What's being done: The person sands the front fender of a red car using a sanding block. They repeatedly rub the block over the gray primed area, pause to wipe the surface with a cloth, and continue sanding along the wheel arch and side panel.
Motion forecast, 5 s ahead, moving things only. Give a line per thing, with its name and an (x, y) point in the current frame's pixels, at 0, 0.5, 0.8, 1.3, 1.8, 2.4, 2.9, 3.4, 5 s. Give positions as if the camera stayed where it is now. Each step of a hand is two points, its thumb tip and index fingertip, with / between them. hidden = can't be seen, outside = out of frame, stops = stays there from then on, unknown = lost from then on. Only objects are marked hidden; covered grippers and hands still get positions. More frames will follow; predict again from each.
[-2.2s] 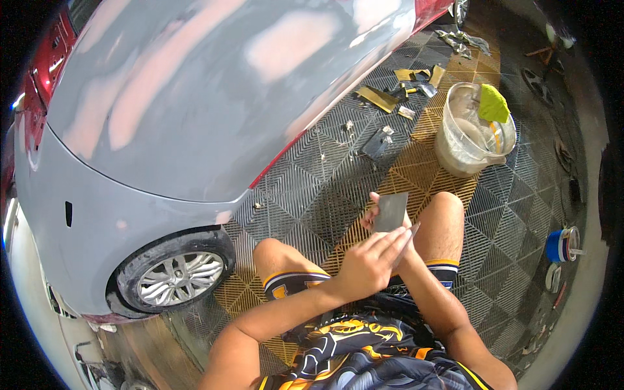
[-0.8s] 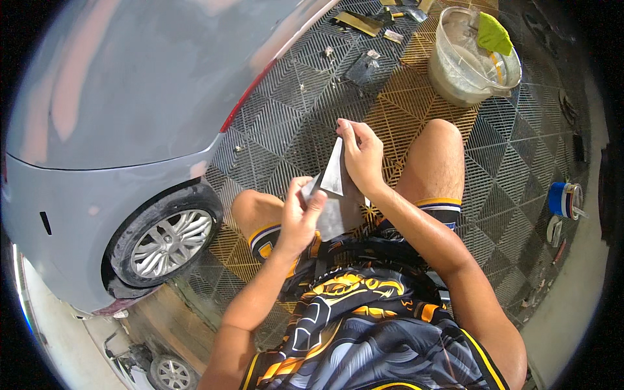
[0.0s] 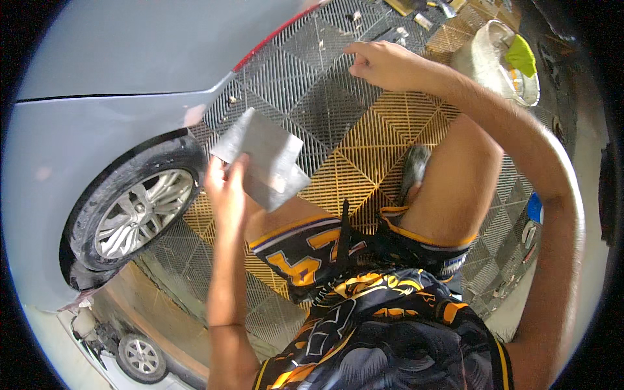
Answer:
thin rectangular metal scraper: (276, 182) (275, 196) (279, 221) (286, 226) (264, 216) (254, 185) (260, 188) (275, 178) (271, 203)
lime green cloth: (521, 56) (521, 56) (521, 56) (521, 56) (521, 56) (516, 52) (543, 49) (322, 27) (221, 102)
left hand: (245, 157)/(238, 144) (262, 196)/(256, 182) (268, 226)/(263, 218) (276, 229)/(272, 223) (253, 220)/(249, 210) (246, 184)/(240, 176) (252, 187)/(241, 178) (264, 180)/(255, 173) (263, 198)/(262, 185)
right hand: (351, 73)/(346, 55) (325, 81)/(284, 79) (296, 65)/(259, 68) (296, 46)/(268, 41) (421, 36)/(414, 23) (516, 52)/(528, 50) (557, 46)/(547, 32) outside (253, 41)/(241, 43)

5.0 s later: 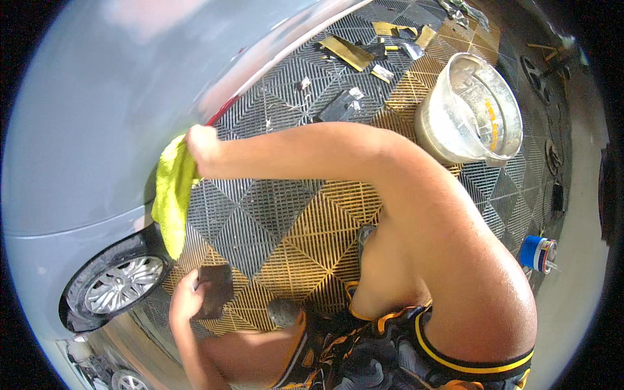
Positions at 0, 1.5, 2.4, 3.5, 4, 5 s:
thin rectangular metal scraper: (215, 290) (205, 318) (204, 300) (210, 288) (276, 188) (294, 191)
lime green cloth: (174, 193) (383, 5) (332, 139) (503, 166) stops
left hand: (208, 285)/(207, 273) (194, 316)/(193, 306) (200, 294)/(197, 287) (204, 285)/(199, 279) (263, 208)/(256, 195) (296, 224)/(287, 235)
right hand: (194, 134)/(187, 134) outside/(409, 1) (323, 118)/(317, 120) (507, 172)/(532, 171) (333, 201)/(315, 167) (308, 174)/(302, 176)

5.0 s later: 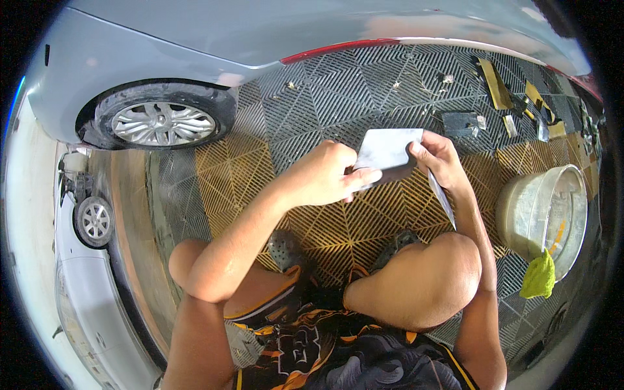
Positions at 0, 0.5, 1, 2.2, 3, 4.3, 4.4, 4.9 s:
thin rectangular metal scraper: (390, 151) (348, 152) (217, 169) (247, 198) (258, 204) (254, 214) (255, 216) (313, 171)
thin rectangular metal scraper: (441, 195) (461, 157) (349, 93) (470, 50) hidden (414, 81) (428, 99) (408, 182)
left hand: (376, 179)/(358, 183) (306, 135)/(294, 163) (202, 183)/(211, 190) (233, 210)/(228, 221) (245, 219)/(242, 216) (246, 233)/(242, 237) (245, 233)/(240, 237) (298, 177)/(281, 180)
right hand: (410, 147)/(401, 146) (466, 128)/(465, 125) (331, 69)/(330, 62) (491, 37)/(484, 41) (438, 39)/(434, 37) (397, 52)/(391, 49) (413, 67)/(409, 65) (344, 144)/(342, 132)

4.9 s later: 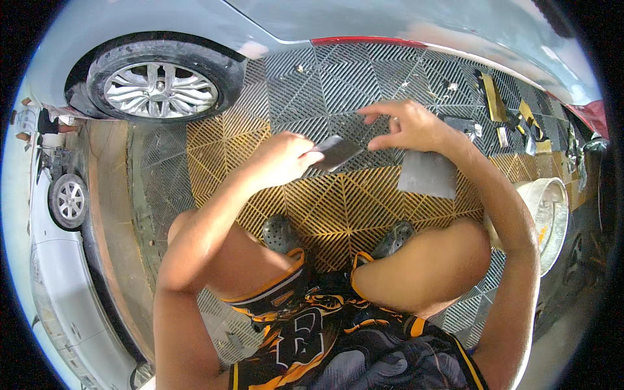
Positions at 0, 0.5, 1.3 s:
thin rectangular metal scraper: (336, 153) (323, 96) (239, 88)
thin rectangular metal scraper: (428, 174) (374, 161) (314, 121)
left hand: (321, 158)/(300, 159) (311, 98)/(281, 79) (236, 72)/(240, 69)
right hand: (373, 130)/(370, 119) (336, 107)/(343, 106) (295, 79)/(290, 44)

